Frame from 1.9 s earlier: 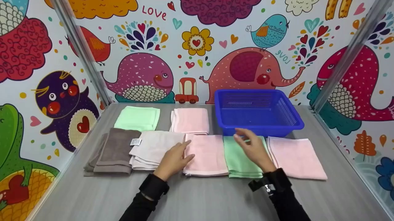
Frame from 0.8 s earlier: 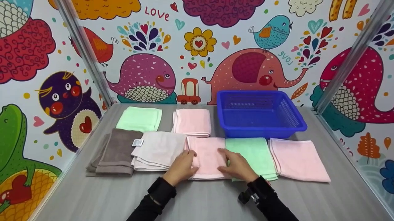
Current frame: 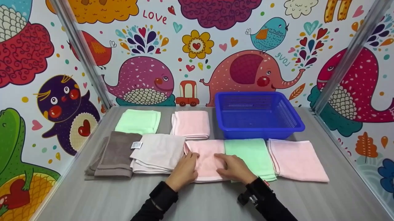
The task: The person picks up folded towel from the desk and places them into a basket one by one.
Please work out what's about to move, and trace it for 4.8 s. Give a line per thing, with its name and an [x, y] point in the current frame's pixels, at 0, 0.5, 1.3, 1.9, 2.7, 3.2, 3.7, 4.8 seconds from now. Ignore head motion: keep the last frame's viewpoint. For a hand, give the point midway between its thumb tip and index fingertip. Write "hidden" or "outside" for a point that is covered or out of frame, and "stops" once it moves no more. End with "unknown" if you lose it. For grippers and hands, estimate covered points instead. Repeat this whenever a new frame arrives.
pink folded towel: [206, 160] [206, 162] [206, 154] [221, 118] [242, 102] [241, 113] [241, 120] [238, 119]
left hand: [196, 166] [196, 168] [194, 159] [211, 126] [233, 107] [233, 122] [233, 125] [238, 123]
right hand: [216, 165] [215, 167] [213, 160] [231, 127] [252, 109] [249, 120] [248, 125] [247, 119]

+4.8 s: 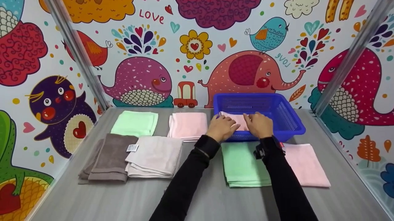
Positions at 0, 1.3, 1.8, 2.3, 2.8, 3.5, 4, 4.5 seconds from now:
off-white folded towel: [155, 157] [158, 157] [168, 160] [183, 160] [198, 161] stops
left hand: [237, 126] [154, 155] [162, 159] [177, 159] [192, 159] [184, 154] [187, 158] [190, 161]
right hand: [246, 121] [246, 132] [246, 132] [247, 132] [246, 132] [238, 128] [209, 157] [210, 159]

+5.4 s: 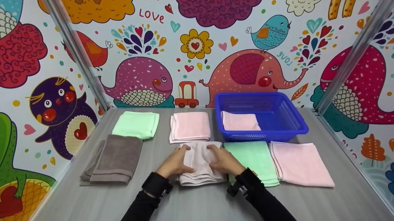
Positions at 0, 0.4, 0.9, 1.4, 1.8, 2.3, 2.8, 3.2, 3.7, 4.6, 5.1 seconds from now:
off-white folded towel: [200, 163] [199, 160] [201, 146] [211, 132] [226, 117] [235, 110] [238, 112] [239, 114] [239, 118] stops
left hand: [192, 163] [190, 160] [194, 151] [201, 140] [214, 126] [223, 118] [229, 122] [233, 128] [234, 131] [238, 136] [237, 137]
right hand: [209, 159] [206, 156] [208, 143] [225, 131] [243, 117] [255, 111] [253, 117] [254, 119] [252, 123] [249, 127] [249, 126]

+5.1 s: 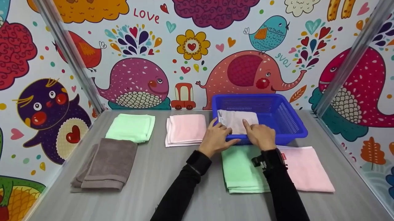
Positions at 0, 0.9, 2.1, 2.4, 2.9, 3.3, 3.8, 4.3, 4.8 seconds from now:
pink folded towel with white edging: [185, 130] [188, 129] [189, 162] [188, 162] [195, 164] [197, 164] [198, 164] [199, 158] [199, 140]
left hand: [234, 140] [189, 136] [189, 169] [177, 162] [185, 165] [189, 168] [193, 170] [191, 164] [191, 144]
right hand: [247, 130] [247, 129] [243, 127] [226, 123] [198, 158] [205, 161] [202, 165] [203, 163] [202, 142]

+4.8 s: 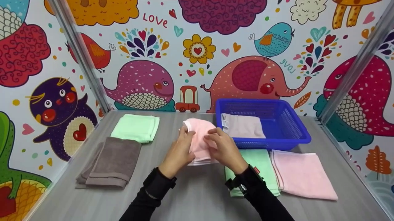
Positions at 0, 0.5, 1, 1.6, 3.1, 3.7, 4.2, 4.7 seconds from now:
pink folded towel with white edging: [201, 141] [214, 124] [229, 119] [239, 118] [240, 123] stops
left hand: [193, 146] [205, 132] [221, 129] [229, 127] [233, 141] stops
right hand: [205, 144] [217, 132] [236, 125] [247, 122] [247, 131] [246, 131] stops

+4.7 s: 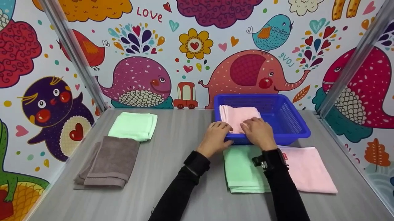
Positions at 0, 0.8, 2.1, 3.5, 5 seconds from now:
brown folded towel: [110, 163] [110, 163] [123, 162] [194, 162] [197, 163]
left hand: [232, 139] [143, 131] [119, 152] [189, 149] [187, 152]
right hand: [242, 126] [240, 129] [240, 129] [240, 129] [208, 151]

